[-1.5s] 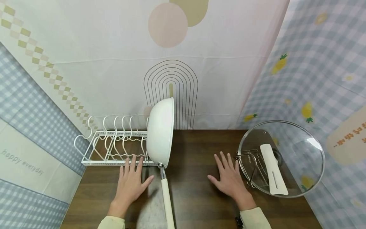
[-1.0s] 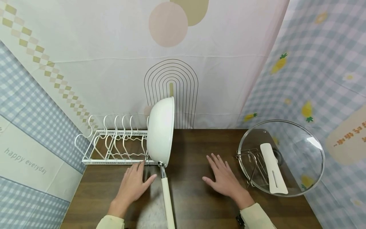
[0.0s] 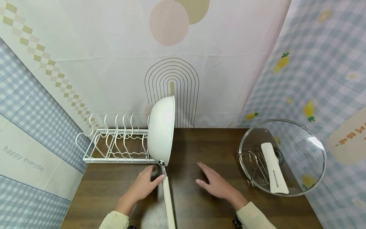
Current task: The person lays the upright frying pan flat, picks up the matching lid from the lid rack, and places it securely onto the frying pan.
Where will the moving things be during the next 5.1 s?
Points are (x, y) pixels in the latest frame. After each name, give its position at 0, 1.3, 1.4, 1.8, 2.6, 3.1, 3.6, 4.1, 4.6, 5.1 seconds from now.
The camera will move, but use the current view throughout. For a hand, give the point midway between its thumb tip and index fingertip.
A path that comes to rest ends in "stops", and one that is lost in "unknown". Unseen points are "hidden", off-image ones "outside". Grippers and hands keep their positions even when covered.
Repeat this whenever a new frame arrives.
left hand: (162, 170) (169, 172) stops
right hand: (198, 170) (189, 181) (189, 182) (183, 186) (177, 191) (170, 195) (164, 198) (167, 198) stops

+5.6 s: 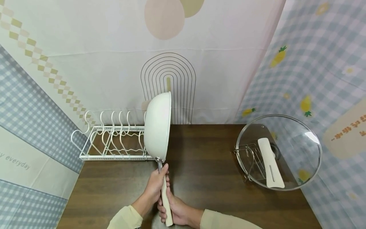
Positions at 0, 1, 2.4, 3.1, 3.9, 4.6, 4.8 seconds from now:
white frying pan with dark interior: (158, 126) (158, 125) (155, 117) (153, 114) (148, 106) (146, 101) (147, 100)
left hand: (170, 168) (169, 168) (170, 164) (169, 163) (167, 158) (168, 153) (169, 153)
right hand: (166, 195) (166, 195) (168, 192) (168, 190) (167, 186) (168, 183) (169, 182)

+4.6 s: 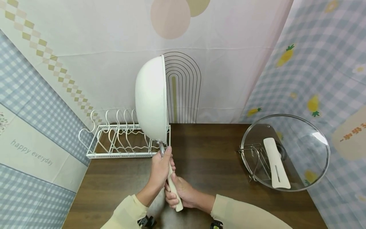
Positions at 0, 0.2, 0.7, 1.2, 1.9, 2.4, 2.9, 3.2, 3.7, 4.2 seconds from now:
white frying pan with dark interior: (152, 100) (152, 99) (151, 93) (153, 89) (157, 85) (161, 89) (167, 89) (168, 90) (166, 94) (171, 95)
left hand: (173, 152) (174, 151) (175, 147) (178, 145) (182, 142) (184, 142) (186, 142) stops
right hand: (172, 180) (174, 180) (176, 177) (179, 176) (183, 175) (184, 175) (185, 175) (186, 175) (186, 177) (186, 181)

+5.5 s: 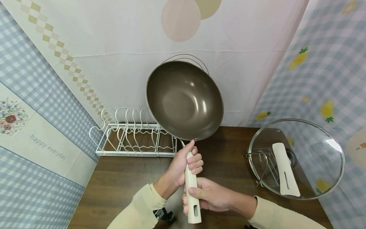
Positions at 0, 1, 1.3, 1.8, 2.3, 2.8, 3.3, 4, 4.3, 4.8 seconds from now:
white frying pan with dark interior: (185, 101) (194, 110) (194, 111) (195, 111) (194, 111) (196, 112) (196, 114) stops
left hand: (195, 146) (197, 155) (198, 155) (200, 154) (199, 153) (199, 154) (200, 156) stops
right hand: (188, 191) (184, 198) (185, 199) (187, 198) (187, 199) (192, 203) (210, 187) (236, 141) (248, 125) (247, 107)

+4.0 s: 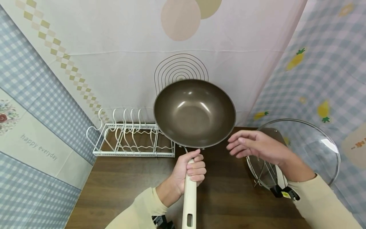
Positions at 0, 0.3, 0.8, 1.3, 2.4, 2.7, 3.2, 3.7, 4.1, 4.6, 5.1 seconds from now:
white frying pan with dark interior: (194, 114) (194, 114) (196, 116) (198, 116) (203, 118) (206, 119) (210, 120) (214, 123) (216, 126) stops
left hand: (198, 155) (198, 156) (199, 157) (200, 158) (203, 161) (203, 161) (204, 163) (207, 167) (207, 172) (203, 172) (198, 171)
right hand: (235, 141) (247, 124) (246, 107) (234, 99) (235, 100) (239, 100) (245, 104) (249, 109) (253, 116) (255, 117) (257, 120)

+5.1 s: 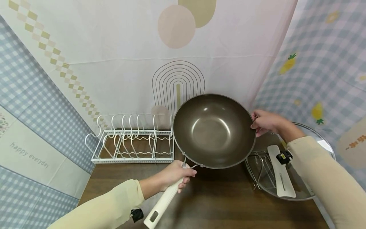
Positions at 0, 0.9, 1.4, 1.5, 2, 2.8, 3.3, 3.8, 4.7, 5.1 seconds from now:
white frying pan with dark interior: (214, 131) (212, 133) (211, 135) (212, 135) (211, 139) (211, 144) (210, 148) (210, 153) (208, 158) (207, 159)
left hand: (196, 175) (182, 169) (178, 168) (177, 168) (173, 162) (172, 158) (172, 160) (173, 163) (172, 166) (171, 169)
right hand: (253, 123) (253, 131) (253, 137) (252, 138) (251, 146) (250, 156) (248, 161) (246, 166) (243, 171) (241, 173)

